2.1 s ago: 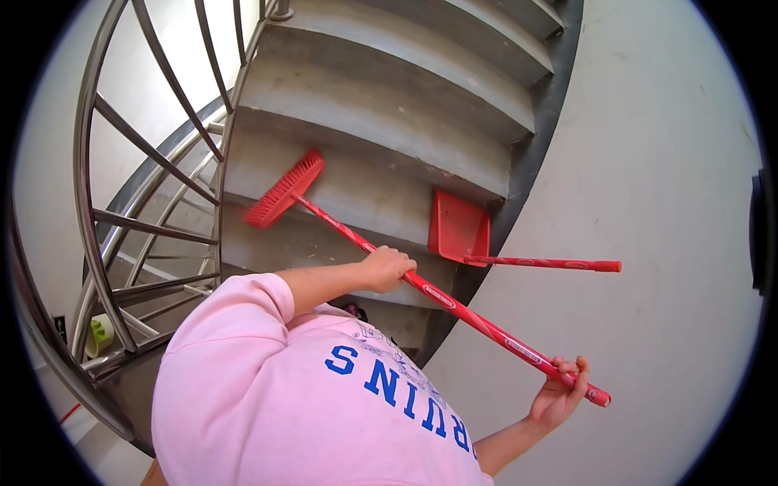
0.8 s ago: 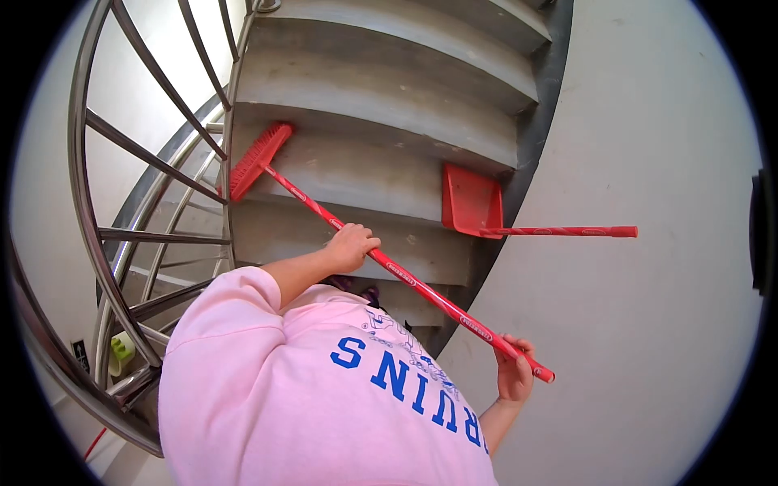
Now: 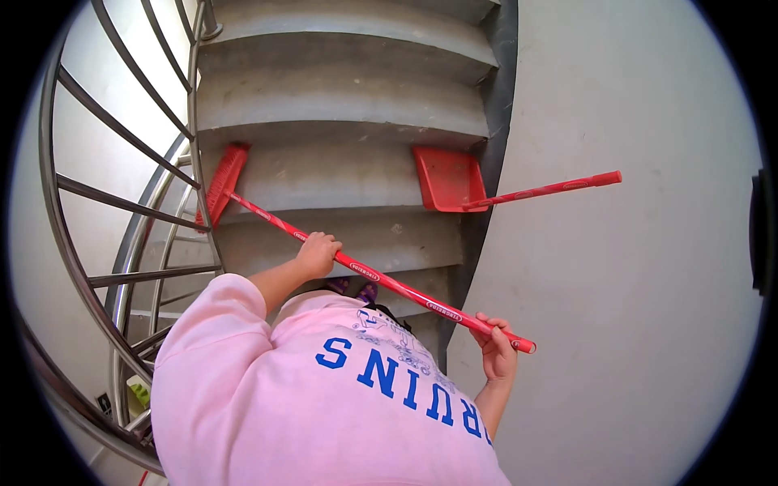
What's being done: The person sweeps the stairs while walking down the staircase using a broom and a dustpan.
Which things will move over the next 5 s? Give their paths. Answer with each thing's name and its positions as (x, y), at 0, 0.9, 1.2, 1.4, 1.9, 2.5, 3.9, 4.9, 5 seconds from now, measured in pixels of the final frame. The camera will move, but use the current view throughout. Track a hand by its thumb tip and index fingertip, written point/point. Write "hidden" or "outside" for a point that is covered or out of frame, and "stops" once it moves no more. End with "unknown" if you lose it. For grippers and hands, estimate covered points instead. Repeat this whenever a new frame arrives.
red broom: (292, 231) (351, 243) (396, 246) (425, 245) (461, 159) (460, 217) (465, 228) (438, 219) (441, 219)
red long-handled dustpan: (451, 181) (451, 181) (451, 181) (451, 181) (451, 181) (464, 187) (466, 254) (478, 253) (478, 253)
left hand: (332, 255)/(334, 255) (393, 284)/(397, 282) (429, 294)/(434, 293) (456, 293)/(466, 290) (477, 97)/(470, 96) (453, 186)/(441, 172) (458, 203)/(444, 185) (495, 199)/(491, 190) (493, 219)/(497, 209)
right hand: (495, 330)/(493, 321) (531, 381)/(530, 371) (558, 418)/(559, 404) (587, 433)/(593, 417) (610, 218)/(618, 213) (597, 185)/(596, 190) (540, 269)/(542, 271) (586, 301)/(589, 293) (624, 298)/(623, 285)

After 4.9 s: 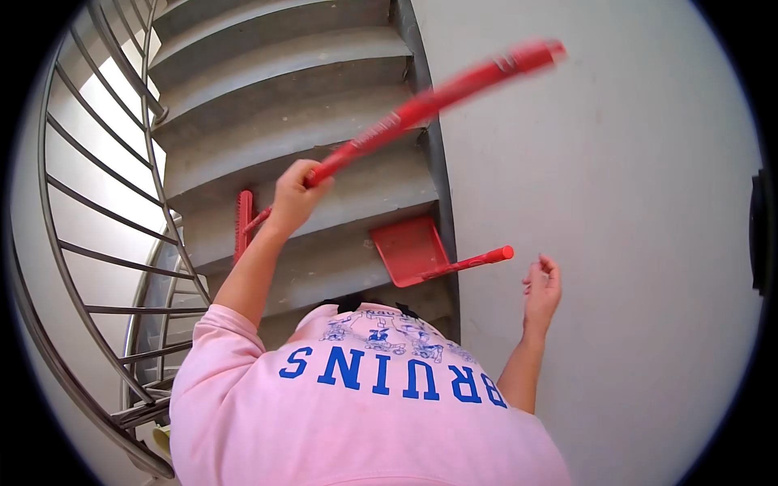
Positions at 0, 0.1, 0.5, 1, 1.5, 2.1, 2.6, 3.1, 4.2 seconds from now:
red broom: (265, 216) (273, 216) (252, 221) (313, 215) (390, 243) (386, 199) (399, 222) (406, 241) (425, 254)
left hand: (330, 180)/(322, 173) (341, 201)/(338, 188) (320, 235)/(323, 225) (375, 251)/(382, 244) (439, 302)/(448, 299) (415, 243)/(423, 239) (428, 280)/(436, 275) (437, 308)/(448, 305) (435, 310)/(449, 305)
right hand: (534, 268)/(541, 256) (562, 246)/(562, 226) (535, 206)/(540, 185) (587, 326)/(604, 303) (624, 453)/(645, 432) (540, 385)/(555, 378) (557, 459)/(567, 442) outside outside

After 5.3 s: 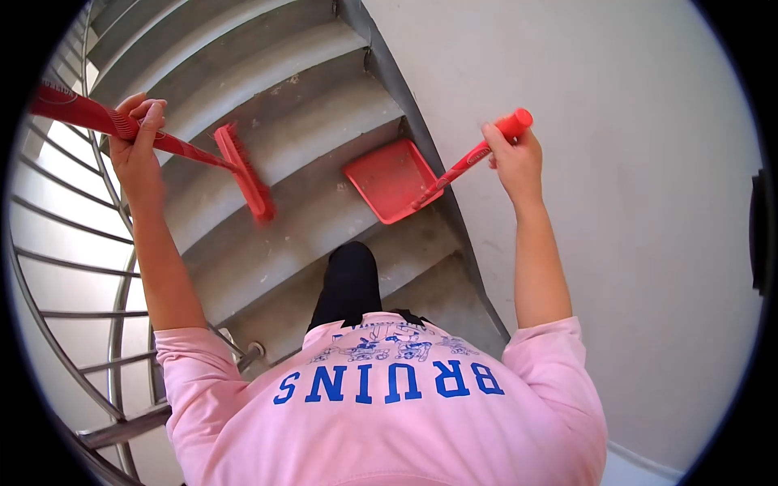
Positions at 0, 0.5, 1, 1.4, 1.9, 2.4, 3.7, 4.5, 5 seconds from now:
red broom: (180, 148) (152, 241) (158, 254) (155, 260) (159, 266) (158, 275) (168, 377) (243, 331) (290, 335)
red long-handled dustpan: (393, 181) (405, 207) (430, 264) (431, 291) (425, 273) (424, 264) (423, 252) stops
left hand: (153, 108)/(143, 97) (118, 213)/(112, 210) (125, 225)/(120, 221) (124, 234)/(119, 230) (128, 245)/(125, 240) (130, 255)/(123, 255) (131, 335)/(119, 333) (315, 307)/(317, 302) (398, 325)/(398, 320)
right hand: (487, 126)/(494, 130) (550, 313)/(551, 307) (578, 338)/(574, 335) (528, 322)/(526, 323) (507, 293)/(508, 295) (502, 278)/(504, 279) (510, 303)/(526, 287) (456, 365)/(438, 342) (606, 485)/(607, 446)

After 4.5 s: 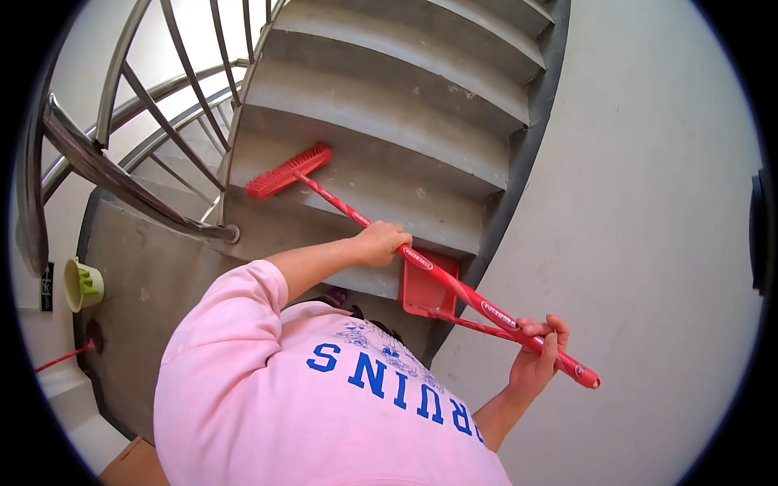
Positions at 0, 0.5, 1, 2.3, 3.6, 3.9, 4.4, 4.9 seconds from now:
red broom: (350, 213) (408, 252) (353, 220) (449, 268) (511, 297) (515, 310) (527, 259) (518, 286)
left hand: (396, 249)/(403, 248) (461, 309)/(466, 305) (411, 256)/(420, 250) (475, 328)/(481, 327) (493, 344)/(499, 344) (499, 365)/(505, 365) (505, 301)/(511, 303) (499, 331)/(504, 332)
right hand: (554, 334)/(552, 317) (620, 420)/(623, 391) (606, 347)/(598, 334) (597, 445)/(594, 433) (576, 476)/(565, 459) outside/(585, 475) (581, 429)/(571, 415) (578, 465)/(565, 451)

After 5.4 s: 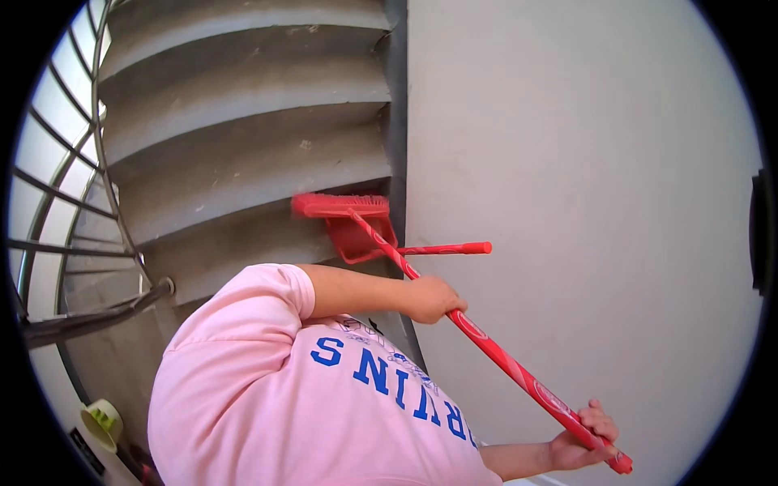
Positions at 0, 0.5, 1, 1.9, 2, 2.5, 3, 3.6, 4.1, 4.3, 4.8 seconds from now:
red broom: (394, 255) (264, 301) (186, 313) (269, 302) (280, 309) (253, 356) (286, 400) (305, 409) (310, 381) (315, 372) (318, 381)
red long-handled dustpan: (360, 238) (360, 238) (360, 238) (360, 238) (360, 238) (360, 238) (360, 238) (360, 238) (360, 238) (368, 223) (371, 225)
left hand: (444, 314)/(453, 314) (362, 314)/(360, 307) (247, 280)/(245, 274) (337, 291)/(338, 285) (348, 295)/(350, 288) (296, 308)/(298, 300) (312, 356)/(315, 352) (319, 412)/(321, 413) (341, 435)/(330, 424) (358, 434)/(345, 427) (367, 459)/(363, 459)
right hand: (615, 449)/(593, 428) (637, 351)/(635, 338) (388, 252)/(379, 240) (520, 326)/(515, 298) (541, 348)/(532, 317) (511, 352)/(492, 338) (434, 420)/(427, 405) (436, 479)/(430, 473) (460, 247)/(474, 228) (453, 228)/(457, 216) (450, 239)/(451, 239)

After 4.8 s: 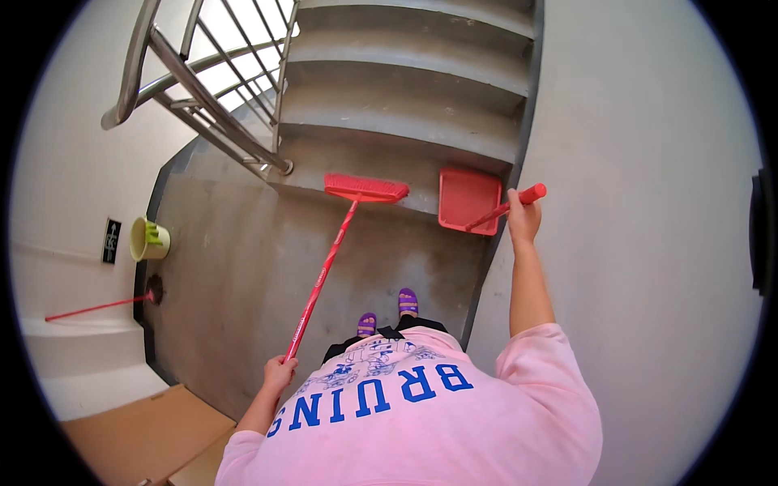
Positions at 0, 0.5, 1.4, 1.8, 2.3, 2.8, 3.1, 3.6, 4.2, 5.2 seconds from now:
red broom: (329, 259) (356, 243) (390, 256) (433, 241) (426, 255) (398, 304) (365, 331) (280, 289) (268, 358) (210, 262)
red long-handled dustpan: (469, 202) (439, 262) (444, 271) (459, 260) (455, 259) (452, 259) (451, 259) (445, 255) (445, 255) hidden
left hand: (296, 360)/(295, 361) (336, 302)/(334, 301) (330, 349)/(331, 347) (405, 291)/(405, 292) (389, 309)/(386, 304) (362, 368)/(359, 361) (336, 404)/(333, 397) (282, 336)/(286, 336) (279, 405)/(281, 415) (231, 307)/(239, 316)
right hand: (513, 191)/(516, 197) (472, 295)/(476, 297) (475, 298)/(479, 299) (490, 282)/(494, 286) (483, 282)/(488, 284) (478, 278)/(483, 279) (483, 283)/(488, 289) (464, 294)/(471, 295) (362, 285)/(368, 282) (309, 194)/(315, 193)

